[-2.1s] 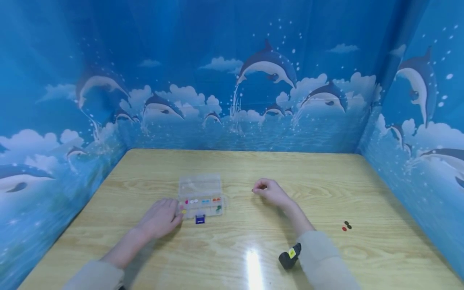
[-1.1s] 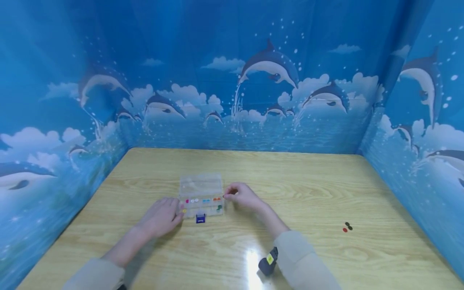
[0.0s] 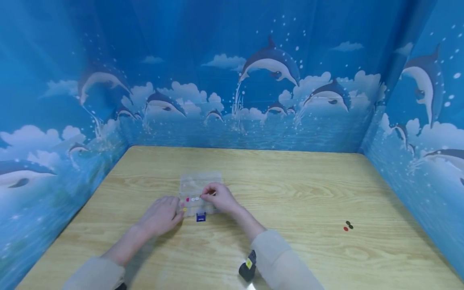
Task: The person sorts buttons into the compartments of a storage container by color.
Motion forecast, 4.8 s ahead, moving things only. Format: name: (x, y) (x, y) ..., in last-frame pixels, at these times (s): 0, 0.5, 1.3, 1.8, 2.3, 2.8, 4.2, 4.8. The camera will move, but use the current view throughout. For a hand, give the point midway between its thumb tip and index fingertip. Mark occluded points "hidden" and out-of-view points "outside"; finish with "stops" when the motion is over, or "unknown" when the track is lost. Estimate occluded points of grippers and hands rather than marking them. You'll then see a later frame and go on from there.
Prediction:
red button: (200, 197) (196, 199) (198, 209) stops
right hand: (201, 197) (196, 199) (194, 201) (200, 193) (232, 177) (262, 171) (315, 183) (334, 194)

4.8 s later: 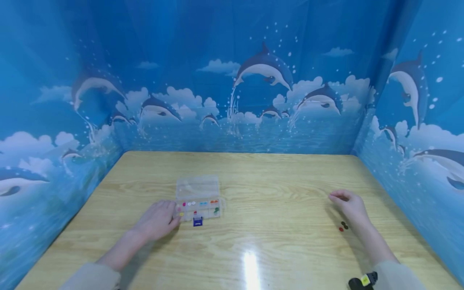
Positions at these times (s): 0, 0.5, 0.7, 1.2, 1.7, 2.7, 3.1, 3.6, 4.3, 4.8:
red button: (341, 230) (341, 230) (341, 230) (341, 230) (340, 229) (337, 228) (337, 228) (337, 226) (323, 212) (297, 200)
right hand: (329, 195) (339, 207) (341, 213) (339, 224) (340, 228) (336, 229) (336, 229) (337, 226) (324, 212) (298, 201)

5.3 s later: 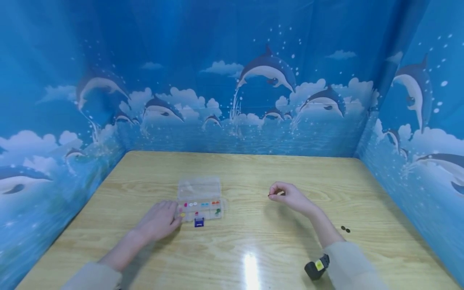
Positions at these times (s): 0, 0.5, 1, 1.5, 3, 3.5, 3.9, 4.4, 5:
red button: (268, 195) (251, 190) (234, 192) (215, 196) (191, 206) (191, 219) stops
right hand: (269, 196) (251, 192) (234, 193) (216, 197) (192, 206) (193, 204) (203, 197) (231, 187) (266, 188)

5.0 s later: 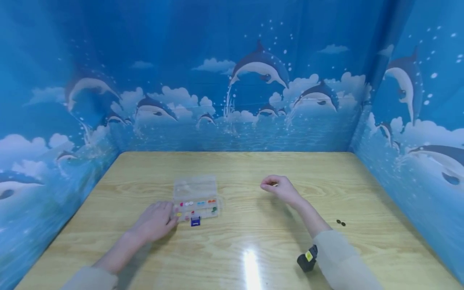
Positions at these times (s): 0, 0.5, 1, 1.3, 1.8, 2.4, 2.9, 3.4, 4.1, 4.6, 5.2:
black button: (339, 222) (339, 222) (339, 222) (339, 222) (339, 222) (339, 222) (338, 220) (336, 218) (329, 208) (317, 199) (300, 194)
right hand: (261, 186) (285, 185) (312, 191) (324, 197) (334, 211) (336, 219) (336, 220) (336, 220) (329, 209) (317, 201) (300, 194)

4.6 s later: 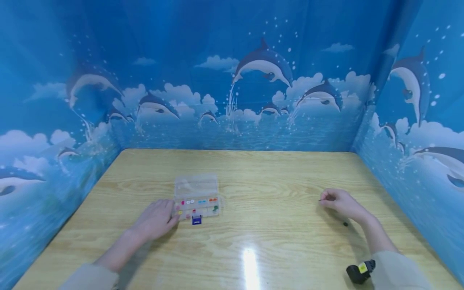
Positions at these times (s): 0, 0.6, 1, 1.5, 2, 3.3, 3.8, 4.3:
black button: (320, 200) (302, 194) (290, 192) (273, 189) (259, 190) (232, 191) (220, 193) (210, 197)
right hand: (319, 202) (303, 194) (290, 191) (273, 189) (259, 191) (233, 191) (221, 193) (210, 198)

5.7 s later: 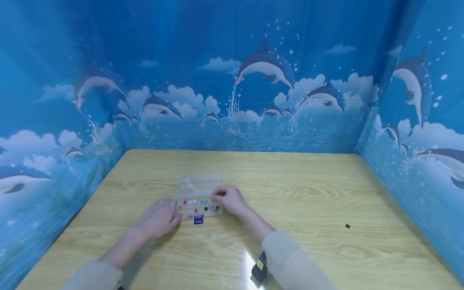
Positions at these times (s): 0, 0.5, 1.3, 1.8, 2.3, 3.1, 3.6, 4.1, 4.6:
right hand: (211, 197) (232, 189) (273, 180) (294, 180) (309, 186) (333, 198) (344, 209) (345, 222) (347, 225)

